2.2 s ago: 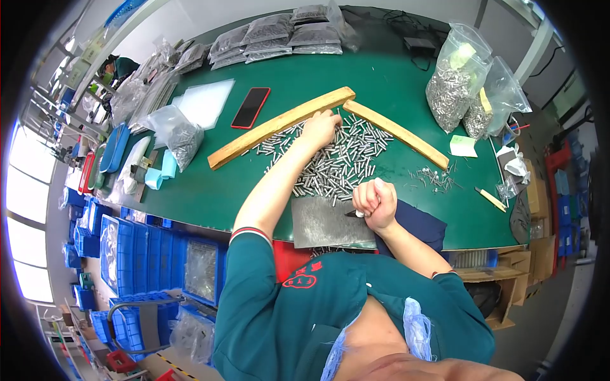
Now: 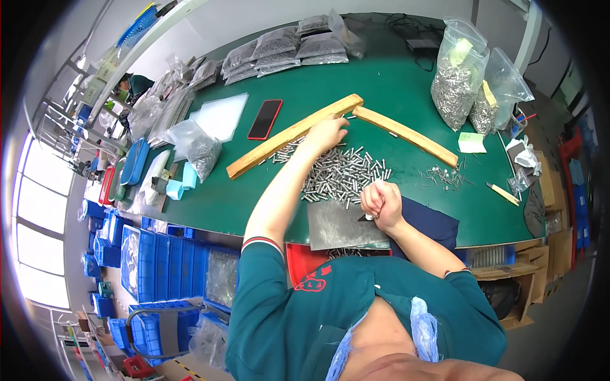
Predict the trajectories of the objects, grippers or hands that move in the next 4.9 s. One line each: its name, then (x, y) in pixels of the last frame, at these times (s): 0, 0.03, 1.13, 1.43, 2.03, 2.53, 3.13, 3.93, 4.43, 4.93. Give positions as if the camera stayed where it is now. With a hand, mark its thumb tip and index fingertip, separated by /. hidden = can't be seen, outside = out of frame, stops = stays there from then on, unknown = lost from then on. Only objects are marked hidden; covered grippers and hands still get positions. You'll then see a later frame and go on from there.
left hand: (345, 134)/(346, 127) (347, 131)/(349, 121) (306, 146)/(307, 136) (321, 151)/(320, 146) (385, 182)/(387, 174) (379, 151)/(379, 145) (375, 139)/(372, 137) (344, 228)/(340, 225) stops
right hand: (379, 179)/(383, 205) (379, 180)/(383, 205) (384, 172)/(386, 199) (386, 172)/(388, 198) (371, 198)/(376, 218) (368, 194)/(374, 216) (375, 190)/(381, 212) (377, 170)/(381, 200) (377, 174)/(381, 204) (367, 194)/(372, 222)

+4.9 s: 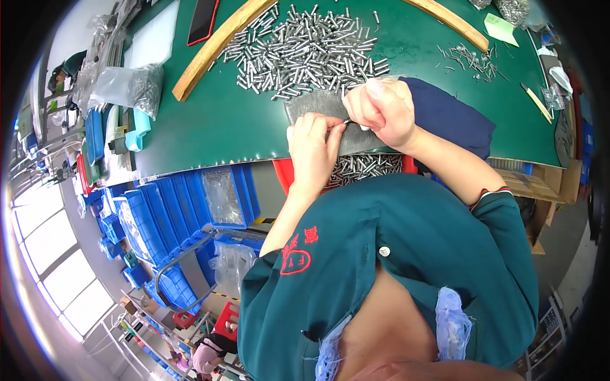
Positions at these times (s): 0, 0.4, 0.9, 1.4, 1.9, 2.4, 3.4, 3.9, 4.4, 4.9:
white-wrapped deburring blade: (363, 126) (369, 107) (371, 110) (373, 116) (373, 115) (373, 114) (373, 123) (371, 128) (376, 111) (374, 117)
small metal pin: (343, 96) (343, 96) (343, 96) (343, 96) (343, 96) (343, 96) hidden hidden (345, 96) (352, 120)
left hand: (342, 128)/(336, 127) (343, 137)/(338, 135) (330, 93)/(324, 92) (340, 130)/(336, 130) (341, 129)/(334, 131) (336, 132)/(331, 130) (341, 134)/(337, 132) (341, 133)/(337, 131) (341, 104)/(331, 100) (345, 126)/(339, 125)
right hand: (370, 84)/(382, 123) (383, 41)/(395, 84) (381, 47)/(392, 88) (385, 54)/(396, 97) (364, 92)/(374, 126) (376, 52)/(390, 92) (367, 64)/(385, 108) (364, 85)/(381, 123) (386, 48)/(393, 89) (376, 58)/(388, 100)

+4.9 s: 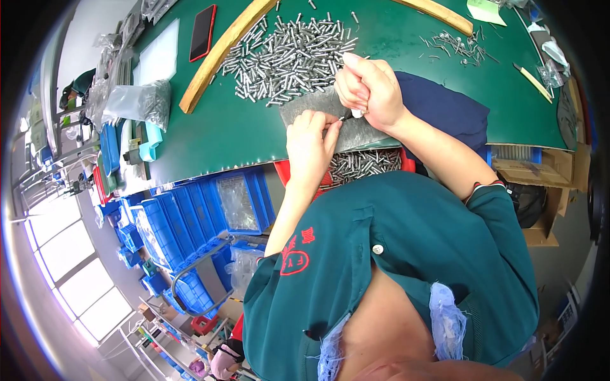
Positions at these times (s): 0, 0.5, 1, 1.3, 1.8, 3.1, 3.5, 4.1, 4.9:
small metal pin: (340, 119) (341, 118) (346, 130) hidden hidden hidden hidden hidden hidden
small metal pin: hidden hidden hidden (322, 91) (330, 110) (354, 144) hidden hidden hidden
left hand: (339, 126)/(333, 125) (340, 127)/(334, 127) (342, 133)/(336, 132) (319, 99)/(318, 93) (324, 119)/(323, 115) (342, 139)/(338, 137) (308, 94)/(300, 95) (329, 126)/(325, 127) (331, 128)/(327, 128)

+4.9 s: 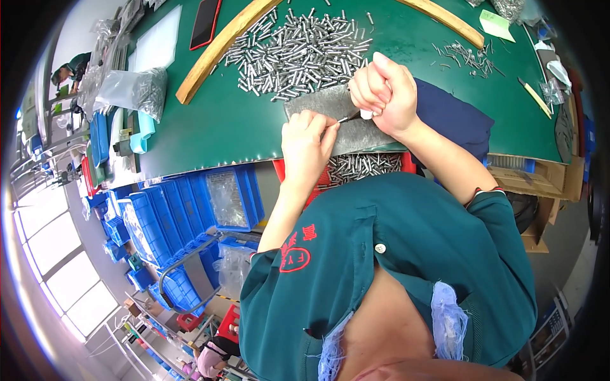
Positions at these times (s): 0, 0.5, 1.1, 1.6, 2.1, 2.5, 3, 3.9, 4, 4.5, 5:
small metal pin: hidden hidden hidden hidden hidden hidden (283, 92) (332, 118) (336, 121) (339, 123) (342, 122)
left hand: (336, 127)/(332, 127) (319, 124)/(315, 118) (336, 129)/(331, 126) unknown
right hand: (380, 56)/(390, 100) (373, 60)/(386, 100) (371, 61)/(384, 101) (379, 64)/(392, 107) (370, 61)/(387, 103) (363, 58)/(378, 99) (348, 61)/(365, 100) (360, 58)/(376, 101) (359, 60)/(376, 102) (363, 66)/(379, 108) (377, 55)/(388, 99)

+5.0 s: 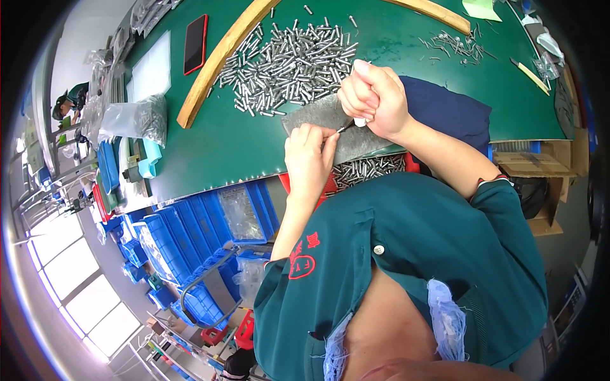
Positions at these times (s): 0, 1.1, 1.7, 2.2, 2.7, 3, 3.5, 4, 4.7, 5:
white-wrapped deburring blade: (358, 121) hidden (357, 124) (356, 127) (356, 125) (356, 123) (359, 126) (352, 125) (377, 60) (378, 26)
red plastic basket: (347, 176) (347, 176) (347, 176) (347, 176) (347, 176) (347, 176) (347, 176) (347, 176) (308, 161) (309, 151)
small metal pin: hidden (273, 109) (329, 126) (341, 131) hidden hidden hidden hidden hidden hidden
small metal pin: hidden hidden hidden hidden hidden (285, 103) (339, 129) (340, 125) hidden hidden
left hand: (336, 137)/(331, 138) (279, 113)/(272, 113) (327, 132)/(320, 132) (339, 138)/(332, 139) (352, 156)/(347, 152) (284, 107)/(277, 107) (335, 137)/(329, 138) (337, 133)/(331, 132) (298, 173)/(267, 175) (292, 172)/(289, 169)

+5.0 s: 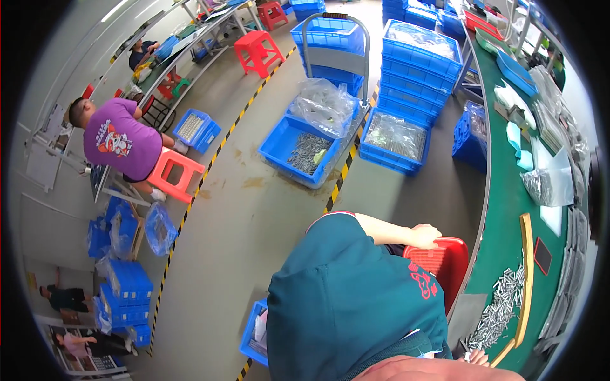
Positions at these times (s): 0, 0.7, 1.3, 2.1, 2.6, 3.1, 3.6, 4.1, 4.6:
left hand: (435, 246)/(435, 242) (438, 245)/(438, 241) (430, 246)/(434, 240) (421, 247)/(424, 241) (421, 250)/(423, 246) (421, 251)/(426, 245) (436, 242)/(447, 224) (431, 253)/(443, 234) (432, 254)/(432, 246)
right hand: (483, 362)/(473, 363) (494, 351)/(483, 354) (497, 356)/(484, 360) (490, 364)/(472, 371) (486, 368)/(469, 373) stops

